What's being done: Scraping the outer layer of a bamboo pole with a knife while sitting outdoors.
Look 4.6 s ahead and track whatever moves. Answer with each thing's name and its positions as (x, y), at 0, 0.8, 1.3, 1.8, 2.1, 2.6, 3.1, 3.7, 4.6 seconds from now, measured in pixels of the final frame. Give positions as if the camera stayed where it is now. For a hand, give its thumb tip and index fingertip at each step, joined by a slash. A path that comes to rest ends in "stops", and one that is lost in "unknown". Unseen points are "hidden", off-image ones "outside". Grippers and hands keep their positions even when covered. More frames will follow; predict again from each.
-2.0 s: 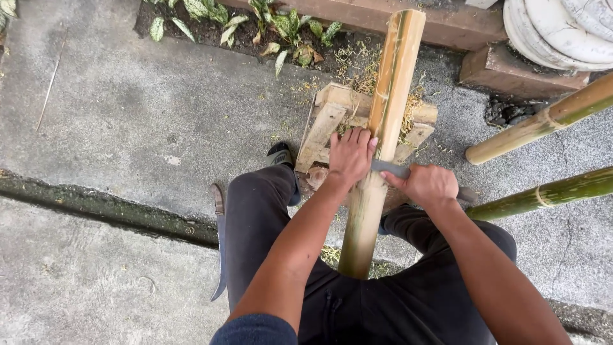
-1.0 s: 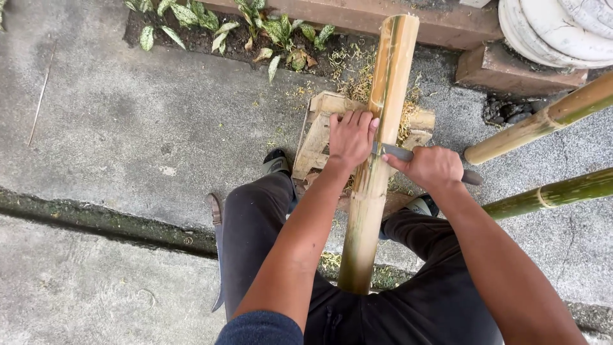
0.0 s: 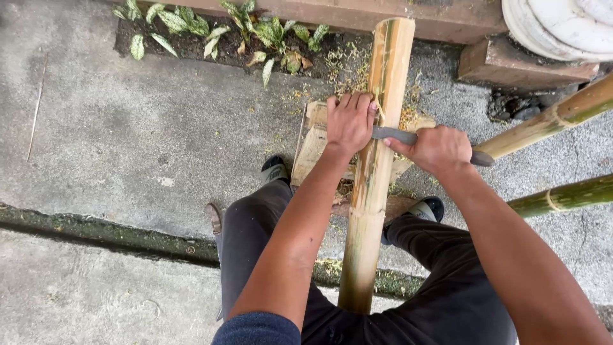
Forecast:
steel knife with dark handle: (421, 140) (419, 103) (424, 55) (453, 32) (433, 170) (405, 211) (402, 219) (406, 211) (409, 185)
short scraped bamboo pole: (375, 165) (371, 170) (371, 161) (366, 175) (366, 175) (366, 175) (362, 184) stops
left hand: (372, 100)/(369, 99) (377, 62)/(372, 62) (381, 12)/(374, 13) unknown
right hand: (386, 143)/(424, 152) (386, 109)/(426, 123) (393, 63)/(432, 78) (429, 31)/(447, 45) (433, 176)/(437, 175) (392, 212)/(417, 221) (375, 217)/(412, 225) (377, 215)/(415, 221) (380, 190)/(419, 208)

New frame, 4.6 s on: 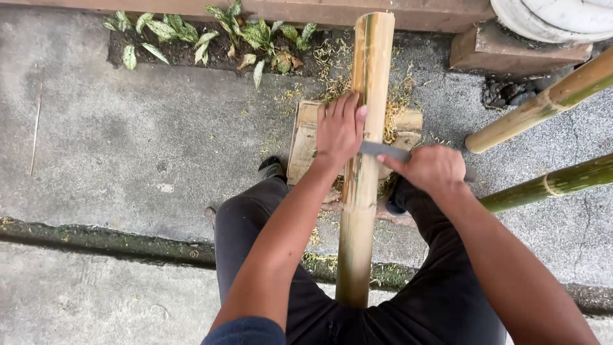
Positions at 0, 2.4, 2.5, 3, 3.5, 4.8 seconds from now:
steel knife with dark handle: (409, 157) (416, 62) (408, 103) (398, 193) (396, 192) (400, 96)
short scraped bamboo pole: (363, 161) (360, 145) (360, 145) (358, 167) (358, 164) (353, 147)
right hand: (381, 164)/(421, 180) (391, 69)/(435, 89) (383, 115)/(427, 129) (370, 201)/(407, 204) (369, 201)/(404, 202) (371, 100)/(413, 118)

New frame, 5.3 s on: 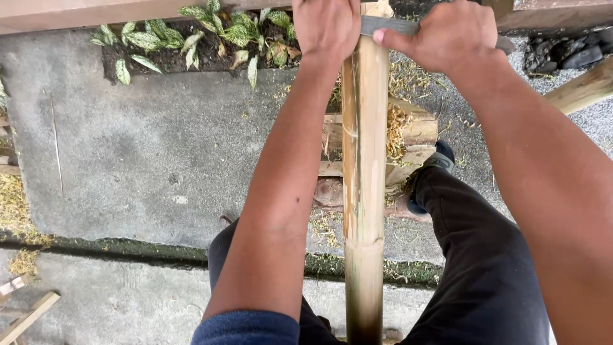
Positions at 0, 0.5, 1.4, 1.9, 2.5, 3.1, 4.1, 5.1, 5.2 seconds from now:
steel knife with dark handle: (420, 30) (421, 17) (437, 36) (443, 191) (419, 226) (418, 208) (423, 268) (424, 250) (425, 236)
short scraped bamboo pole: (366, 173) (365, 173) (367, 193) (382, 223) (366, 221) (374, 210) (375, 218) (380, 192) (380, 192)
right hand: (379, 45)/(430, 55) (377, 27)/(430, 49) (392, 46)/(453, 60) (425, 208)/(428, 201) (401, 239)/(406, 233) (404, 224)/(405, 222) (399, 269)/(440, 265) (393, 270)/(440, 264) (391, 253)/(439, 246)

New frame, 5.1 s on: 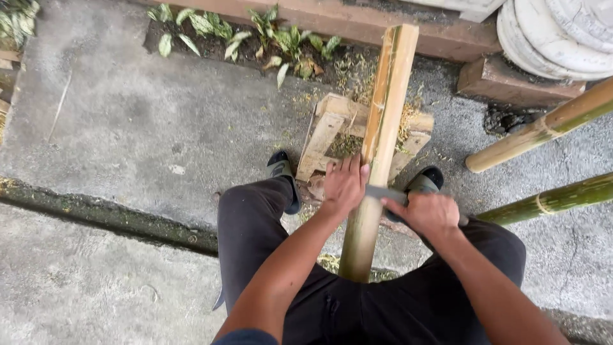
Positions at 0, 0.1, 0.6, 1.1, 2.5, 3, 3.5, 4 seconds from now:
steel knife with dark handle: (406, 198) (409, 186) (410, 180) (410, 191) (412, 183) (416, 164) (419, 142) (421, 119)
left hand: (364, 166)/(356, 155) (366, 151)/(358, 140) (369, 145)/(361, 135) (368, 164)/(358, 149) (371, 149)/(365, 140) (373, 132)/(367, 126) (376, 106)/(373, 104) (377, 85)/(374, 82)
right hand: (383, 206)/(415, 213) (385, 189)/(416, 197) (386, 186)/(419, 193) (385, 202)/(419, 208) (388, 189)/(423, 198) (391, 171)/(424, 181) (394, 145)/(427, 158) (396, 122)/(431, 139)

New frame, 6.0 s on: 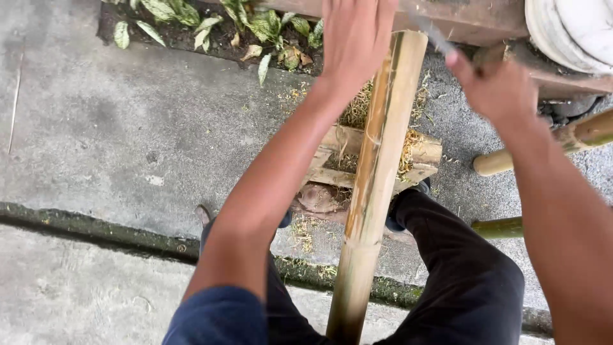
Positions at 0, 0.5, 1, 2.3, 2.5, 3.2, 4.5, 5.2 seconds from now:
steel knife with dark handle: (458, 59) (410, 251) (412, 261) (418, 234) (419, 227) (425, 190) (508, 52) (387, 249)
short scraped bamboo pole: (375, 184) (380, 189) (383, 187) (384, 194) (385, 195) (380, 200) (365, 191) (358, 225)
right hand: (457, 59)/(486, 87) (386, 256)/(424, 260) (383, 268)/(423, 271) (385, 241)/(426, 246) (388, 234)/(428, 240) (393, 196)/(436, 210) (485, 22)/(478, 57) (374, 259)/(406, 259)

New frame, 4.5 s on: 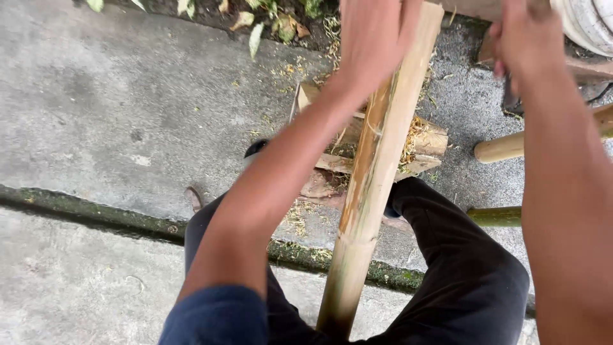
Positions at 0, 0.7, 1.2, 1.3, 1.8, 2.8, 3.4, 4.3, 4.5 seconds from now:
steel knife with dark handle: (522, 34) (394, 232) (388, 221) (391, 217) (391, 210) (392, 220) (391, 220) (403, 196) (400, 199)
short scraped bamboo pole: (376, 172) (367, 207) (366, 187) stops
left hand: (410, 19)/outside (362, 227)/(360, 196) (362, 220)/(361, 188) (363, 218)/(363, 190) (362, 208)/(365, 196) (369, 217)/(369, 195) (364, 214)/(370, 200) (366, 192)/(370, 182) (365, 199)/(368, 190)
right hand: (501, 1)/(491, 39) (380, 241)/(412, 241) (369, 231)/(411, 233) (370, 226)/(412, 231) (368, 218)/(411, 226) (368, 230)/(416, 236) (371, 229)/(414, 234) (378, 202)/(425, 210) (377, 209)/(422, 218)

